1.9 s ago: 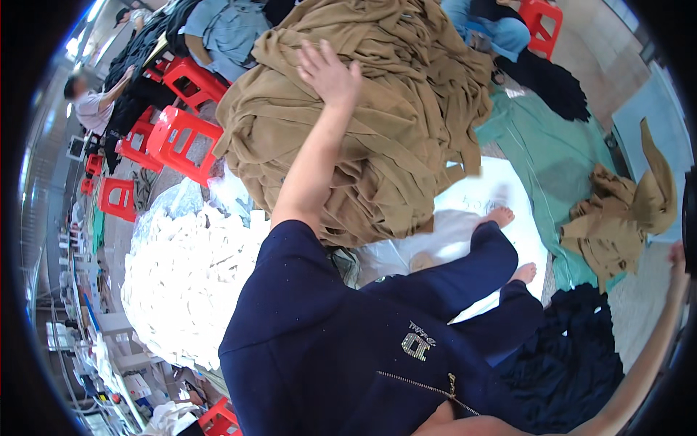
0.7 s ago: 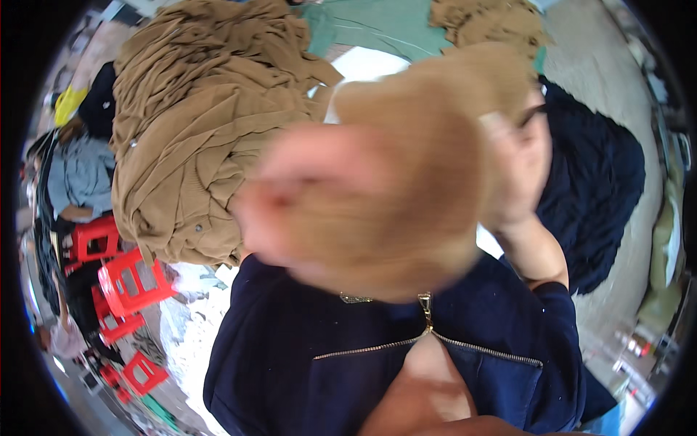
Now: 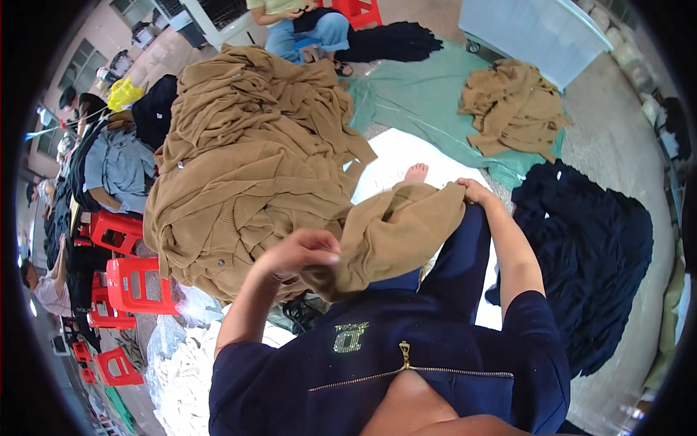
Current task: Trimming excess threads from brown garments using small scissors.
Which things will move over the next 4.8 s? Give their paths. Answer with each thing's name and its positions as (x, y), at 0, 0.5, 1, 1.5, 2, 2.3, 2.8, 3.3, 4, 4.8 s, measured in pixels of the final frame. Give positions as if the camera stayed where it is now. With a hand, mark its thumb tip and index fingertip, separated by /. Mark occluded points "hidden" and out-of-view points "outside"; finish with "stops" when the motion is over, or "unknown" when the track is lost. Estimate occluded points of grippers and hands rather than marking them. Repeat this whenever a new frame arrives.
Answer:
brown knit cardigan: (392, 234) (400, 197) (421, 245) (433, 236) (423, 233) (471, 272) (425, 228) (439, 224) (454, 235) (442, 229)
small black thread scissors: (564, 206) (580, 208) (511, 290) (484, 276) (523, 308) (506, 303) (482, 295) (497, 279) (535, 309) hidden
left hand: (334, 260)/(335, 254) (200, 185)/(209, 173) (312, 202)/(314, 200) (443, 257)/(444, 253) (310, 118)/(313, 101) (217, 111)/(228, 89) (356, 163)/(348, 145) (441, 229)/(441, 236) (433, 220)/(426, 222) (433, 225)/(429, 230)
right hand: (456, 195)/(455, 187) (565, 208)/(566, 194) (499, 285)/(500, 281) (474, 282)/(476, 265) (506, 323)/(509, 306) (602, 314)/(614, 312) (475, 290)/(482, 281) (490, 275)/(500, 263) (531, 301)/(538, 297) (510, 306)/(517, 293)

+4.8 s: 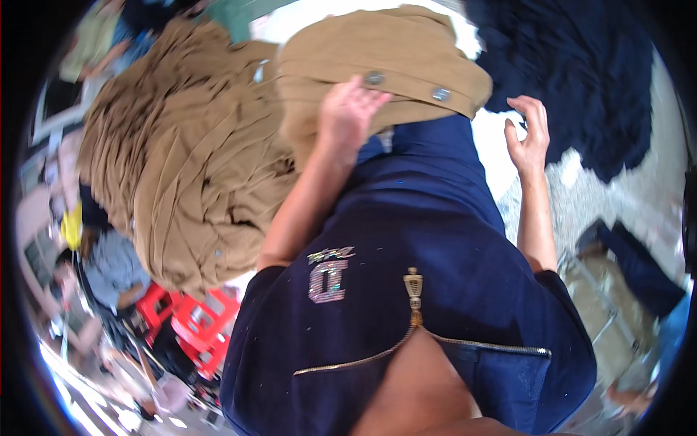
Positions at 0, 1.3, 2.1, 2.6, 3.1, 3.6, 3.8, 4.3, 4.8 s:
brown knit cardigan: (376, 71) (380, 103) (354, 102) (370, 102) (360, 102) (335, 103) (334, 99) (339, 102) (344, 101)
small black thread scissors: hidden (601, 55) hidden hidden hidden (355, 123) (355, 117) (357, 89) (361, 84)
left hand: (353, 77)/(354, 85) (299, 106)/(289, 90) (311, 181)/(309, 179) (293, 141)/(301, 135) (273, 119)/(276, 112) (311, 103)/(315, 96) (319, 109)/(317, 97) (322, 110)/(313, 94) (330, 104)/(317, 93)
right hand: (509, 120)/(510, 103) (574, 43)/(571, 31) (420, 10)/(414, 3) (423, 5)/outside (406, 13)/(395, 2) (339, 106)/(325, 106) (339, 106)/(328, 105) (342, 100)/(336, 89) (346, 90)/(342, 82)

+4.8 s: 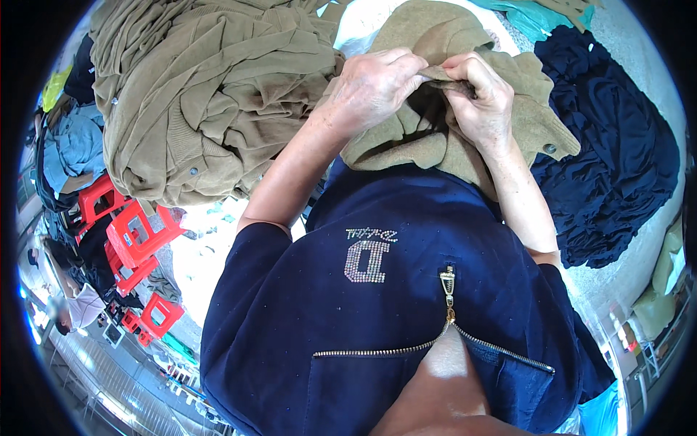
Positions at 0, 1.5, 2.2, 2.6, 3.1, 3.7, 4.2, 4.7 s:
small black thread scissors: (466, 89) (451, 109) (451, 106) (463, 101) (463, 116) (481, 78) hidden hidden
left hand: (427, 86)/(421, 68) (425, 82)/(424, 69) (419, 92)/(415, 77) (424, 90)/(417, 83) (422, 96)/(426, 77) (428, 79)/(437, 68) (412, 59)/(404, 54) (340, 85)/(325, 85)
right hand: (447, 84)/(453, 77) (439, 95)/(434, 83) (430, 95)/(439, 89) (444, 88)/(447, 75) (442, 93)/(448, 91) (462, 70)/(463, 60) (457, 90)/(465, 72) (495, 103)/(489, 86)

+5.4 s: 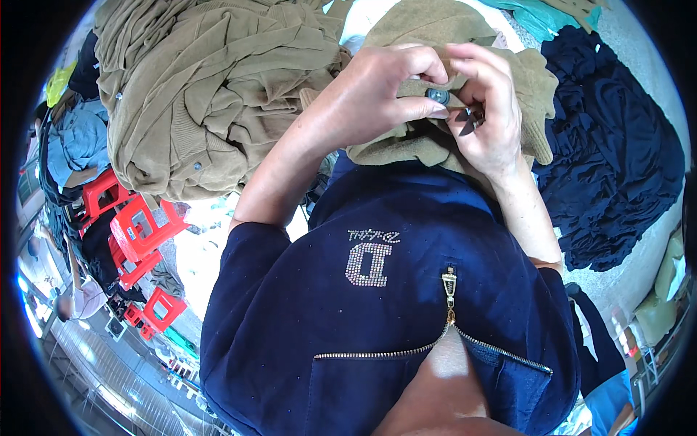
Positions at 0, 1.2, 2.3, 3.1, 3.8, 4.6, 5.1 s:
small black thread scissors: (468, 120) (472, 83) (454, 132) (472, 92) (476, 99) (481, 100) (475, 104)
left hand: (438, 108)/(441, 80) (443, 64)/(431, 58) (422, 105)/(423, 80) (424, 99)/(410, 79) (423, 101)/(420, 92) (427, 92)/(428, 84) (423, 89)/(427, 79)
right hand: (446, 105)/(451, 80) (462, 77)/(463, 66) (437, 112)/(435, 100) (441, 92)/(448, 90) (445, 96)/(451, 85) (453, 91)/(461, 77) (445, 96)/(449, 85)

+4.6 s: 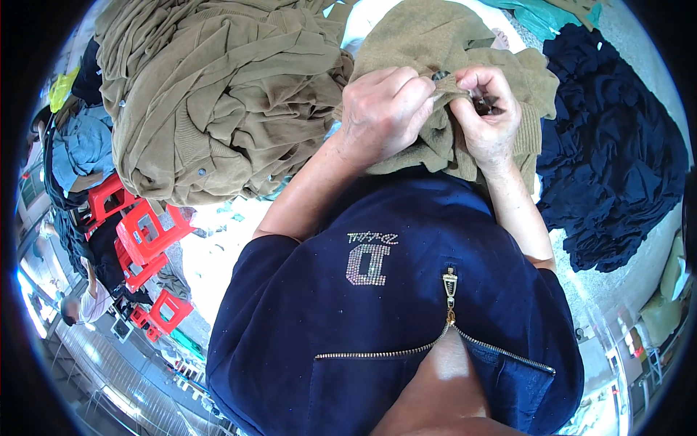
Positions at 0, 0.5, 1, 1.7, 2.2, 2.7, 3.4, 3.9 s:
brown knit cardigan: (441, 82) (447, 84) (452, 85) (448, 97) (449, 99) (452, 99) (443, 119) (468, 111)
small black thread scissors: (480, 104) (474, 108) (478, 134) (469, 89) (465, 93) (484, 111) (486, 149) (507, 172)
left hand: (426, 97)/(427, 89) (422, 94)/(425, 84) (429, 103)/(438, 86) (431, 93)/(440, 82) (436, 93)/(445, 84) (415, 65)/(416, 56) (320, 91)/(304, 87) (486, 66)/(486, 64)
right hand: (452, 96)/(460, 81) (444, 100)/(448, 89) (456, 118)/(458, 106) (472, 103)/(469, 65) (464, 105)/(457, 75) (448, 125)/(469, 92) (473, 138)/(465, 119) (500, 118)/(502, 95)

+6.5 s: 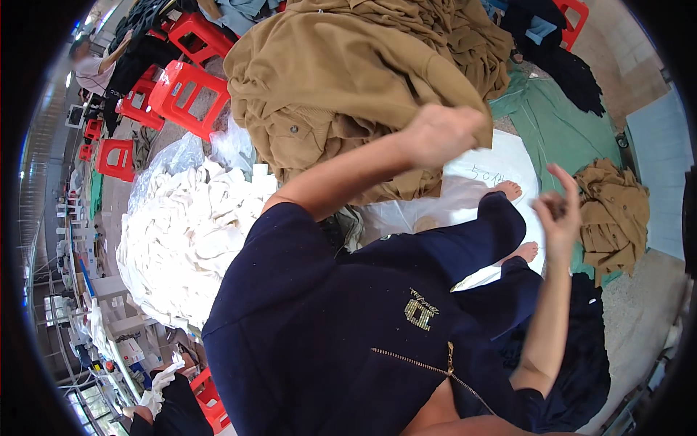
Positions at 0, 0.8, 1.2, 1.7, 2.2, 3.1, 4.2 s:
brown knit cardigan: (359, 71) (477, 174) (530, 289) (517, 214) (510, 292) (489, 281) (492, 287)
small black thread scissors: hidden hidden hidden hidden hidden (455, 333) (481, 328)
left hand: (466, 138)/(468, 126) (399, 169)/(405, 159) (679, 208)/(678, 235) unknown
right hand: (537, 200)/(555, 167) (653, 244)/(652, 234) (608, 273)/(620, 260) (531, 275)/(534, 262) (567, 383)/(572, 372) (454, 333)/(465, 330) (479, 329)/(481, 325)

